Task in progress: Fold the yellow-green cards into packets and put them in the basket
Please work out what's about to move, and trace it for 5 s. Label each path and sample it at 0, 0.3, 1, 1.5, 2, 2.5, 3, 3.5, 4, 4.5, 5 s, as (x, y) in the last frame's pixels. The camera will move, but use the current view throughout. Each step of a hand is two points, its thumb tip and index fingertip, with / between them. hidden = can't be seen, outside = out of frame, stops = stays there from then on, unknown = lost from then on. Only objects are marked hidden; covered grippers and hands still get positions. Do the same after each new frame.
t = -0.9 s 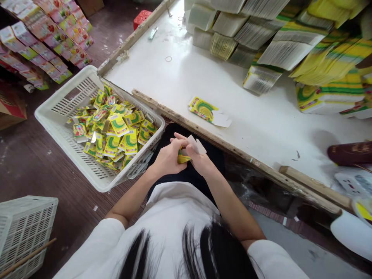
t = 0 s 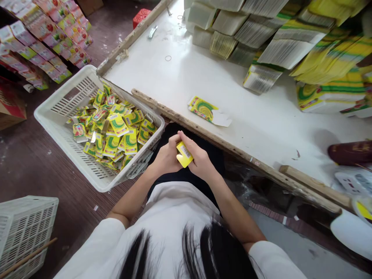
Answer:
yellow-green card packet: (184, 154) (187, 145) (180, 148) (182, 146) (116, 118) (118, 122) stops
yellow-green card packet: (206, 111) (206, 111) (206, 111) (206, 111) (206, 111) (203, 106) (164, 134) (180, 135) (184, 143) (186, 150) (177, 150)
left hand: (185, 158)/(182, 136) (186, 154)/(181, 138) (181, 157)/(180, 141) (180, 154)/(180, 138) (139, 132)/(112, 117) (176, 144)/(172, 131) (151, 129)/(166, 129) (167, 138)/(161, 121) (185, 154)/(178, 135) (185, 159)/(184, 141) (184, 154)/(175, 136)
right hand: (180, 154)/(177, 132) (188, 143)/(190, 123) (184, 154)/(177, 150) (182, 153)/(181, 142) (198, 125)/(202, 111) (203, 119)/(210, 112) (167, 158)/(174, 144) (190, 139)/(187, 141) (190, 141)/(190, 124) (178, 145)/(172, 134) (179, 151)/(169, 142)

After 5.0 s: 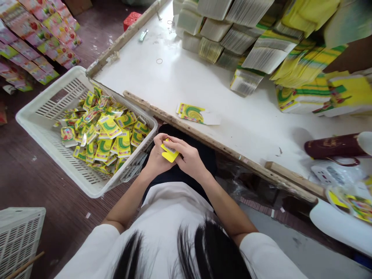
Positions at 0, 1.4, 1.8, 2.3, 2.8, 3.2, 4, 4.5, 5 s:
yellow-green card packet: (170, 151) (173, 147) (174, 146) (174, 147) (177, 147) (176, 149) (178, 151) stops
left hand: (178, 155)/(168, 138) (175, 156)/(174, 140) (175, 156)/(173, 140) (174, 156)/(175, 139) (176, 156)/(177, 139) (179, 158)/(179, 141) stops
right hand: (172, 152)/(162, 144) (178, 152)/(171, 149) (177, 155)/(168, 149) (176, 154)/(170, 145) (177, 154)/(174, 147) (184, 145)/(175, 147) (184, 143)/(179, 144) stops

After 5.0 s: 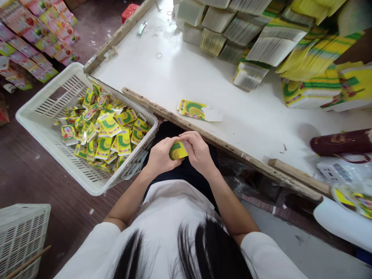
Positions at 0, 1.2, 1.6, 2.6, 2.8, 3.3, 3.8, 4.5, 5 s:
yellow-green card packet: (178, 150) hidden (103, 124) stops
yellow-green card packet: (197, 111) (197, 111) (194, 107) (168, 134) (168, 142) (173, 140) (176, 149) (167, 143) (171, 145)
left hand: (181, 157)/(181, 140) (135, 131)/(107, 115) (171, 141)/(168, 130) (157, 136)/(155, 129) (172, 151)/(157, 120) (178, 153)/(168, 131) (175, 159)/(174, 143) (169, 150)/(166, 136) (170, 156)/(168, 141)
right hand: (184, 142)/(179, 142) (202, 116)/(205, 105) (199, 116)/(203, 111) (178, 139)/(175, 140) (178, 142)/(170, 144) (179, 137)/(195, 116) (174, 142)/(162, 130) (170, 147)/(168, 126) (168, 156)/(167, 149)

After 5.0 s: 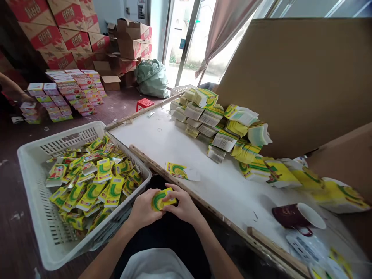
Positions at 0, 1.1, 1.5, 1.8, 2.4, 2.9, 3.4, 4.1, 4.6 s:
yellow-green card packet: (164, 199) (104, 170) stops
yellow-green card packet: (180, 171) (177, 169) (178, 170) (179, 170) (176, 170) (151, 187) (149, 190) (165, 184) (165, 195)
left hand: (162, 211)/(163, 194) (160, 205)/(161, 195) (163, 208)/(164, 199) (164, 208)/(164, 199) (165, 212)/(167, 202) (152, 184)/(158, 179) (149, 185)/(151, 186) (149, 188)/(145, 171) (169, 206)/(162, 187)
right hand: (162, 210)/(162, 203) (188, 175)/(185, 172) (188, 176)/(187, 172) (185, 178)/(188, 174) (182, 180)/(184, 176) (161, 197)/(164, 195) (150, 207)/(158, 194) (178, 186)/(172, 186) (172, 188)/(171, 174)

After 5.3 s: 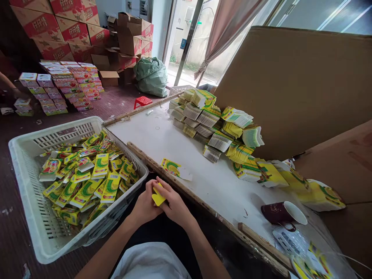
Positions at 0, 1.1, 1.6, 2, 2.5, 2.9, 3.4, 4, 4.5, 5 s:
yellow-green card packet: (158, 197) (158, 192) (159, 193) (159, 194) (160, 195) (161, 193) (159, 193) (164, 176) stops
left hand: (162, 204)/(158, 184) (158, 202)/(160, 183) (159, 204)/(162, 185) (161, 205)/(163, 186) (161, 207)/(164, 187) (161, 203)/(162, 183) (161, 200)/(160, 187) (163, 182)/(151, 165) (157, 173)/(149, 164) (158, 174)/(151, 165)
right hand: (156, 201)/(152, 183) (158, 199)/(153, 193) (158, 200)/(155, 197) (159, 196)/(157, 199) (160, 197)/(159, 200) (159, 198)/(156, 195) (160, 197)/(158, 194) (168, 184)/(167, 176) (169, 185)/(167, 179) (169, 185)/(174, 175)

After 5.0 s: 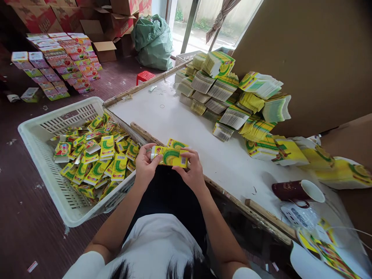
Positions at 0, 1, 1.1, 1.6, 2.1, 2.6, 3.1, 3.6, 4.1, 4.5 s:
yellow-green card packet: (169, 157) (91, 153) stops
yellow-green card packet: (178, 144) (177, 146) (178, 146) (178, 146) (156, 160) (151, 162) (170, 154) (172, 163) (170, 171) (168, 166)
left hand: (163, 154)/(155, 146) (140, 155)/(135, 148) (143, 156)/(141, 150) (148, 159)/(147, 155) (158, 161)/(159, 152) (146, 156)/(151, 154) (156, 160)/(149, 146) (173, 174)/(168, 154) (171, 180)/(172, 163) (169, 173)/(165, 159)
right hand: (174, 165)/(180, 155) (185, 155)/(183, 150) (186, 154)/(184, 149) (185, 155)/(185, 150) (163, 172)/(168, 168) (155, 177)/(161, 168) (181, 158)/(176, 158) (177, 161)/(177, 147) (171, 172)/(168, 152) (172, 169)/(174, 150)

